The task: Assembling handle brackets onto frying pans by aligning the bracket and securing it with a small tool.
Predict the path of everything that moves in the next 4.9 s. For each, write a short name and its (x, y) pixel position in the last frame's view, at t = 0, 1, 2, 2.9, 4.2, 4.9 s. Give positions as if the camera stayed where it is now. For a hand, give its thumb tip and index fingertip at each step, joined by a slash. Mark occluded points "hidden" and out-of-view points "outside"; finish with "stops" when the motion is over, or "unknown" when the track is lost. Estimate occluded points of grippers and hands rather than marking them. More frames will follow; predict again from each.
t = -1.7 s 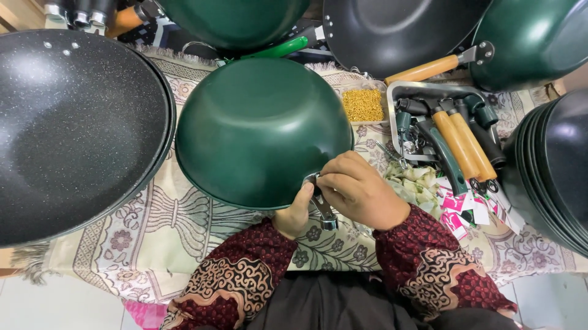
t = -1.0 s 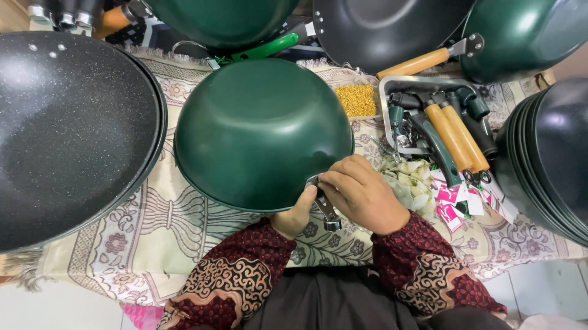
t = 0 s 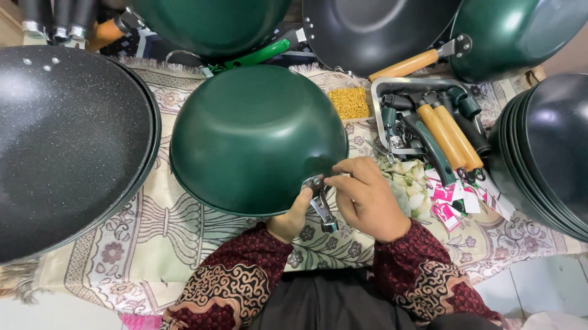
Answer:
left hand: (310, 185)/(308, 163) (309, 183)/(310, 170) (314, 189)/(316, 169) (311, 184)/(313, 167) (305, 188)/(322, 184) (307, 185)/(310, 166)
right hand: (341, 180)/(328, 181) (321, 185)/(320, 178) (323, 179)/(322, 179) (321, 183)/(312, 182) (319, 187)/(310, 185) (318, 178)/(313, 178)

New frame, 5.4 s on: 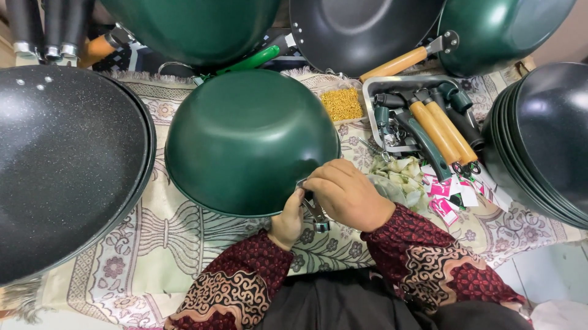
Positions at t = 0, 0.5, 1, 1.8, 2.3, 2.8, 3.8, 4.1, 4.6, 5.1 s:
green wok pan: (252, 143) (253, 142) (279, 160) (286, 161) (284, 159) (287, 164) (281, 167) (279, 164) (270, 166) (270, 168)
metal handle bracket: (313, 207) (306, 198) (322, 216) (326, 224) (331, 219) (336, 225) (333, 229) (327, 224) (318, 225) (320, 227)
left hand: (302, 189)/(303, 172) (296, 194)/(298, 178) (308, 213)/(311, 195) (299, 228)/(307, 202) (303, 222)/(318, 210) (311, 225)/(327, 212) (307, 230)/(320, 214) (307, 241)/(322, 232) (304, 227)/(298, 195) (301, 215)/(293, 188)
right hand: (312, 181)/(304, 185) (337, 184)/(326, 189) (344, 191)/(336, 182) (339, 196)/(329, 195) (334, 197)/(327, 189) (355, 202)/(340, 200) (344, 217)/(331, 205) (333, 207)/(331, 197) (327, 213)/(329, 202) (333, 213)/(330, 209)

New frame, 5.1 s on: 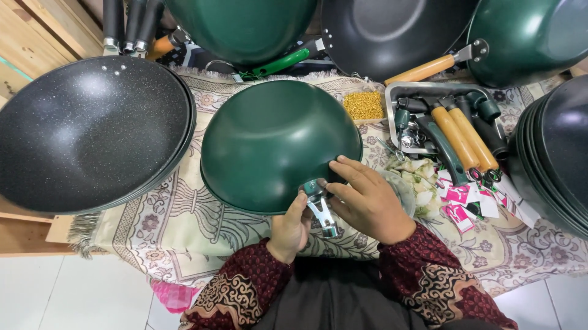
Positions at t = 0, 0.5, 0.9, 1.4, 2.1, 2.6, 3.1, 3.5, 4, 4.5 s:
left hand: (306, 194)/(301, 170) (306, 197)/(308, 177) (305, 199)/(307, 178) (306, 198)/(306, 177) (305, 199)/(307, 180) (299, 202)/(302, 184) (300, 204)/(299, 186) (298, 204)/(297, 185) (295, 211)/(305, 201) (304, 214)/(302, 195)
right hand: (332, 192)/(328, 186) (318, 184)/(312, 187) (311, 182)/(313, 181) (318, 183)/(316, 187) (318, 186)/(321, 189) (318, 185)/(319, 188) (316, 184)/(322, 188) (333, 190)/(324, 191) (334, 184)/(325, 170) (337, 192)/(342, 183)

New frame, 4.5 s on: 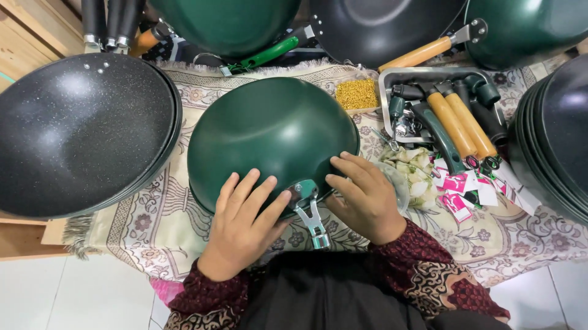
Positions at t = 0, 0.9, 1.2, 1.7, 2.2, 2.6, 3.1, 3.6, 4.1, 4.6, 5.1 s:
green wok pan: (272, 147) (277, 143) (280, 144) (281, 146) (283, 145) (282, 144) (288, 140) (296, 141) (291, 142) (282, 140) (277, 139)
metal handle bracket: (310, 212) (313, 208) (317, 206) (320, 208) (327, 214) (328, 211) (327, 203) (333, 206) (333, 209) (326, 208) (320, 206)
left hand: (291, 212)/(286, 194) (296, 204)/(295, 188) (301, 206)/(300, 191) (301, 206)/(301, 189) (307, 206)/(307, 188) (308, 206)/(308, 188) (309, 211)/(305, 194) (318, 214)/(318, 198) (312, 207)/(316, 194) (307, 211)/(307, 195) (299, 212)/(296, 191)
right hand: (326, 188)/(329, 178) (325, 183)/(314, 178) (328, 181)/(316, 178) (337, 184)/(323, 176) (317, 182)/(310, 184) (310, 172)/(318, 179) (382, 201)/(381, 187) (386, 216)/(380, 218) (390, 220)/(392, 220) (388, 200)/(390, 205) (382, 204)/(380, 209)

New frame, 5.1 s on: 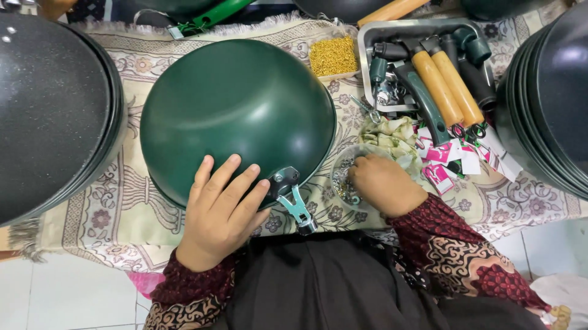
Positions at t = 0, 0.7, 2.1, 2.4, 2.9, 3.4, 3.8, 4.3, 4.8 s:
green wok pan: (236, 125) (221, 126) (229, 124) (232, 123) (239, 126) (248, 121) (250, 129) (250, 125) (251, 123)
metal handle bracket: (293, 199) (283, 190) (290, 185) (289, 186) (301, 184) (304, 180) (306, 185) (308, 182) (305, 186)
left hand: (270, 208)/(264, 184) (264, 193)/(251, 180) (265, 198)/(250, 182) (268, 198)/(253, 181) (266, 249)/(262, 243) (277, 187)/(263, 157) (281, 189)/(264, 165) (280, 182)/(263, 153) (277, 186)/(262, 151)
right hand: (363, 180)/(362, 186) (292, 197)/(293, 194) (271, 190)/(263, 178) (282, 195)/(273, 178) (283, 193)/(272, 175) (293, 189)/(286, 183) (290, 192)/(302, 202) (317, 225)/(314, 220) (379, 181)/(376, 180)

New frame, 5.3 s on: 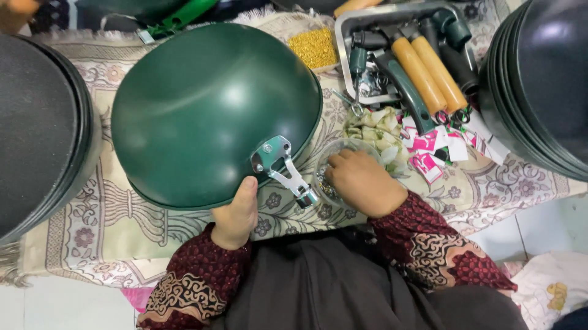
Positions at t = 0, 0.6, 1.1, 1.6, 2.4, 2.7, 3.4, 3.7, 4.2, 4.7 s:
green wok pan: (216, 116) (206, 95) (204, 91) (203, 92) (204, 94) (205, 93) (205, 97) stops
metal handle bracket: (284, 171) (290, 138) (286, 141) (284, 143) (286, 144) (284, 144) (287, 143) (289, 146) (276, 136) (279, 133)
left hand: (251, 179)/(230, 148) (264, 147)/(250, 119) (260, 145)/(245, 120) (256, 153)/(238, 128) (259, 150)/(246, 127) (255, 145)/(243, 120) (263, 148)/(248, 122) (267, 151)/(248, 125) (276, 150)/(254, 121) (278, 151)/(263, 121)
right hand: (336, 175)/(336, 179) (336, 180)/(341, 182) (347, 169)/(349, 169) (344, 170)/(344, 174) (334, 171)/(336, 175) (337, 172)/(337, 178) (334, 173)/(336, 174) (334, 174)/(337, 173) (282, 147)/(272, 150) (277, 145)/(270, 147)

